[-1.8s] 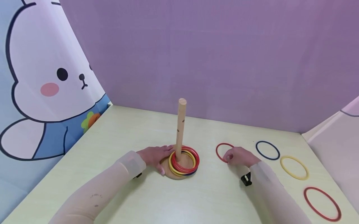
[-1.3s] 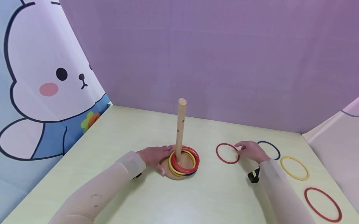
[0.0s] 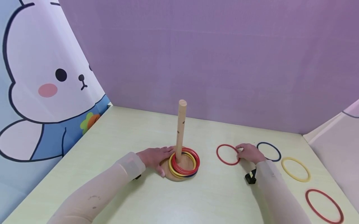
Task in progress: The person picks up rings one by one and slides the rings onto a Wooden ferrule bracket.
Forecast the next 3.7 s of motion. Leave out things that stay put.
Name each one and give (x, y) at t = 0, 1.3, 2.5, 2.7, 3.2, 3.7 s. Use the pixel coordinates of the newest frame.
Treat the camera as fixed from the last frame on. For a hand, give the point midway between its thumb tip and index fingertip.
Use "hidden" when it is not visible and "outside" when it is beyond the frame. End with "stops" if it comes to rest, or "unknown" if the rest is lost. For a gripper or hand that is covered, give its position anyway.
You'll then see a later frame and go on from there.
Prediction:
red plastic ring: (228, 154) (229, 160) (226, 147) (228, 137) (222, 120) (213, 105)
right hand: (236, 153) (234, 158) (233, 142) (236, 134) (232, 116) (223, 101)

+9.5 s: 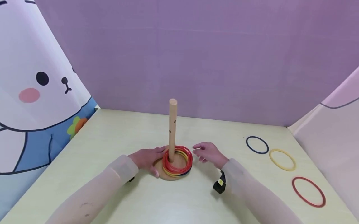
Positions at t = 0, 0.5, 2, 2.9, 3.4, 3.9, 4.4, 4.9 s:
blue plastic ring: (257, 145) (257, 145) (257, 145) (257, 146) (255, 146) (246, 155) stops
right hand: (192, 150) (222, 148) (248, 146) (251, 148) (249, 152) (244, 162) (256, 151) (256, 156)

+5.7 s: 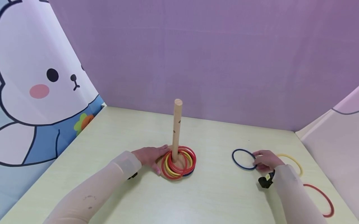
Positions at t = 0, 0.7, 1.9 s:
blue plastic ring: (245, 159) (233, 156) hidden
right hand: (254, 160) (241, 154) unknown

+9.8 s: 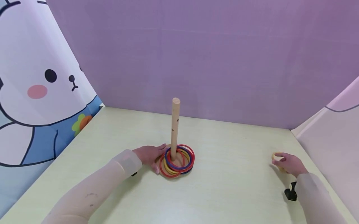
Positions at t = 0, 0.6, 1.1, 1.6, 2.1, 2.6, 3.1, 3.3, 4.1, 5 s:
yellow plastic ring: (284, 163) (284, 163) (274, 161) (263, 160) (262, 161) (262, 161) (260, 163) (260, 165) (255, 164) (246, 164)

